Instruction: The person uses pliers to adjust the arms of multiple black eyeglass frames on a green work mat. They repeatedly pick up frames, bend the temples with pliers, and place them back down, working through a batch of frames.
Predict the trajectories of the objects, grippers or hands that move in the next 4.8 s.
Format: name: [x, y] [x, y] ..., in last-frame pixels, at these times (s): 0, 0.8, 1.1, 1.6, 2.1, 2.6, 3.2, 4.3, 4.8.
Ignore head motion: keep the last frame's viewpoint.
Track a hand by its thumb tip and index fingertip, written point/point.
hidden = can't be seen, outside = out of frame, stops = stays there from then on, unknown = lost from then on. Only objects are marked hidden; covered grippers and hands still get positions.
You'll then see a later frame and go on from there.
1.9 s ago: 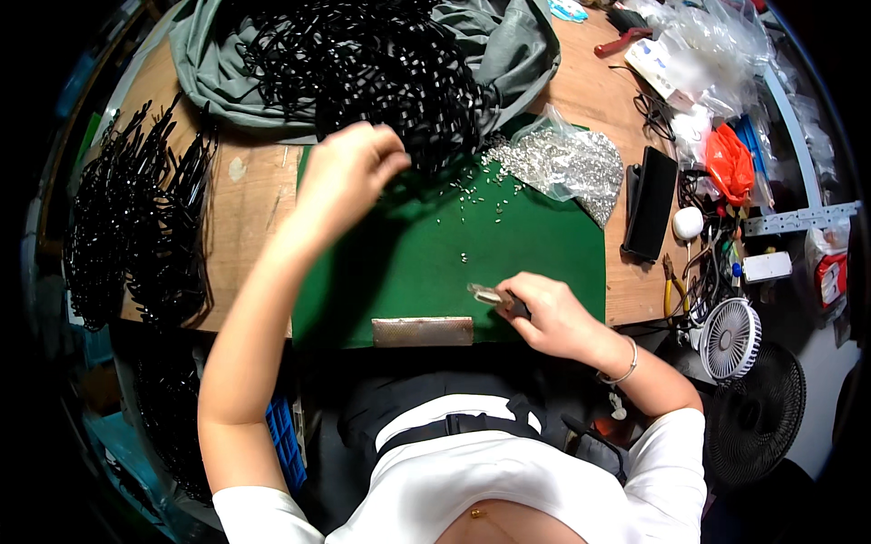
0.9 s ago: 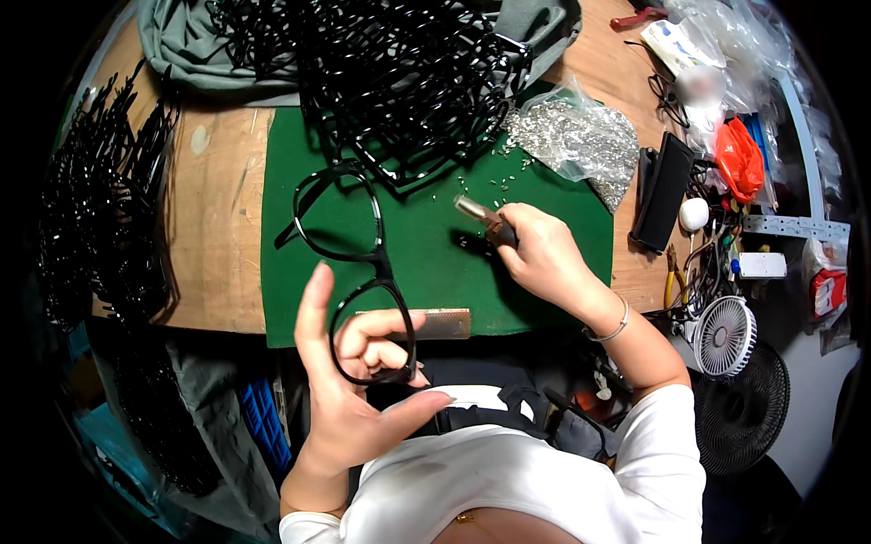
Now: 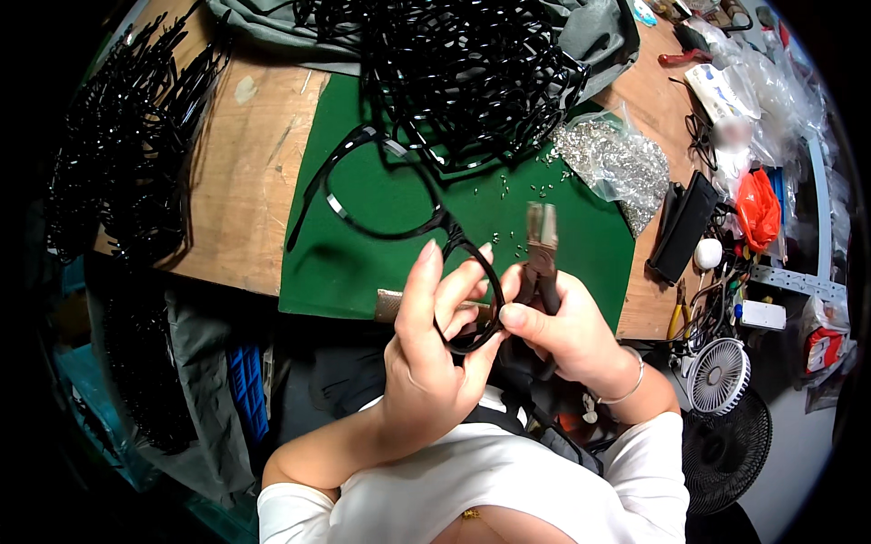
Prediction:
flat-nose pliers with dark handles: [543, 261] [551, 295] [518, 375] [509, 365] [523, 215] [526, 252] [530, 261] [533, 317] [519, 284]
black eyeglass frame: [446, 224] [444, 221] [449, 234] [468, 239] [448, 294] [458, 358] [488, 384] [478, 398] [304, 219]
left hand: [496, 335]/[431, 244] [485, 373]/[398, 233] [467, 387]/[398, 242] [475, 375]/[409, 243] [454, 374]/[412, 294] [464, 351]/[453, 311] [480, 387]/[477, 314] [467, 406]/[477, 335] [307, 231]/[306, 200]
right hand: [507, 311]/[506, 307] [521, 345]/[502, 322] [513, 410]/[505, 390] [509, 403]/[524, 378] [526, 239]/[537, 232] [508, 276]/[516, 265] [501, 306]/[493, 313] [529, 357]/[533, 346] [511, 306]/[519, 294]

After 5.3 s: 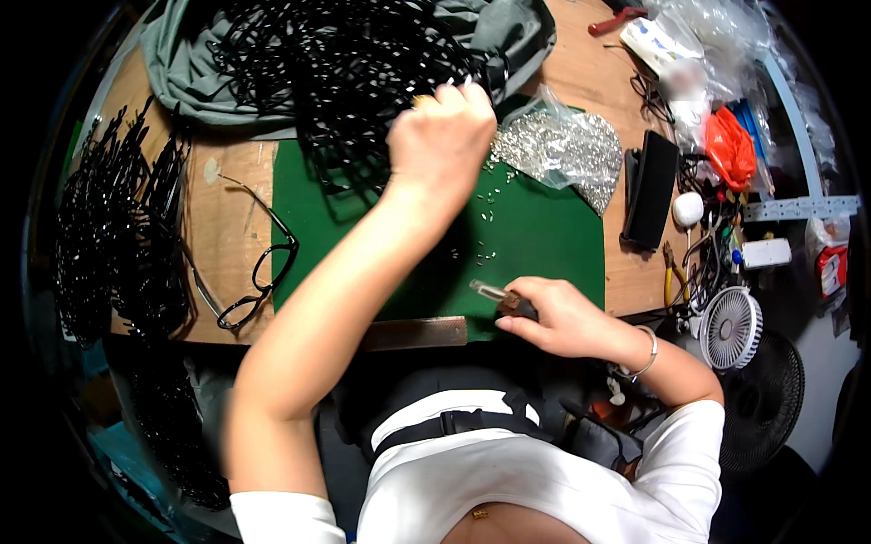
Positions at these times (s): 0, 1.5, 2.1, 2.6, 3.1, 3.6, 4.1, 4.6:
flat-nose pliers with dark handles: [510, 301] [527, 308] [513, 292] [511, 358] [491, 369] [486, 309] [478, 247] [488, 271]
black eyeglass frame: hidden [419, 253] [432, 248] [394, 263] [421, 268] [410, 316] [433, 366] [441, 369]
left hand: [445, 112]/[448, 112] [474, 346]/[403, 282] [485, 356]/[406, 265] [452, 391]/[363, 283] [454, 382]/[377, 279] [448, 412]/[383, 332] [439, 403]/[418, 349] [450, 368]/[428, 313]
right hand: [502, 322]/[509, 304] [480, 332]/[486, 320] [483, 339]/[492, 336] [497, 393]/[494, 376] [488, 397]/[513, 371] [494, 320]/[494, 276] [492, 264]/[492, 249] [482, 297]/[479, 278]

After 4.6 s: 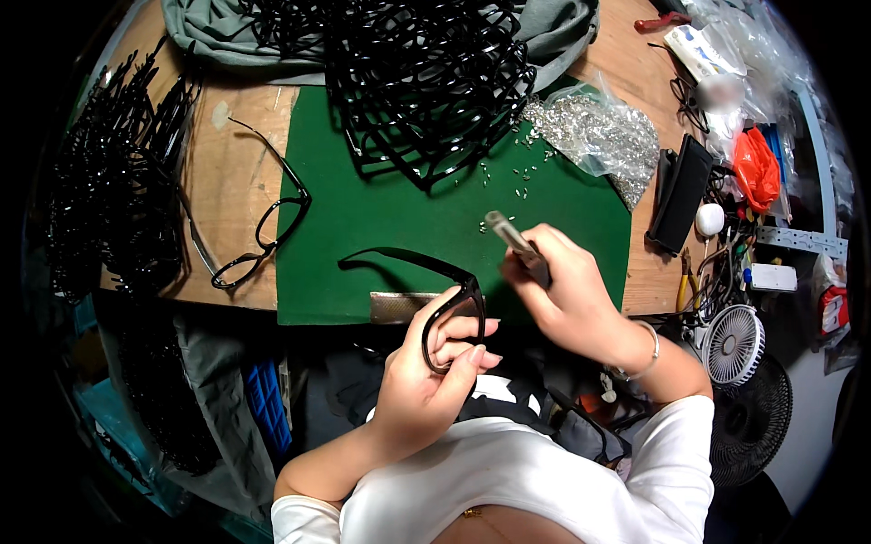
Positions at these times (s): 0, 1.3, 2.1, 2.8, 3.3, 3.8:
flat-nose pliers with dark handles: [527, 252] [511, 256] [526, 347] [516, 333] [508, 276] [522, 272]
black eyeglass frame: [471, 354] [477, 389] [468, 403] [473, 407] [393, 275] [233, 244]
left hand: [475, 352]/[458, 289] [476, 393]/[468, 313] [456, 412]/[465, 344] [463, 407]/[472, 338] [399, 290]/[398, 241] [370, 174]/[361, 126]
right hand: [516, 278]/[516, 258] [480, 315]/[486, 310] [520, 378]/[523, 369] [521, 372]/[530, 354] [499, 301]/[506, 287] [510, 298]/[517, 285]

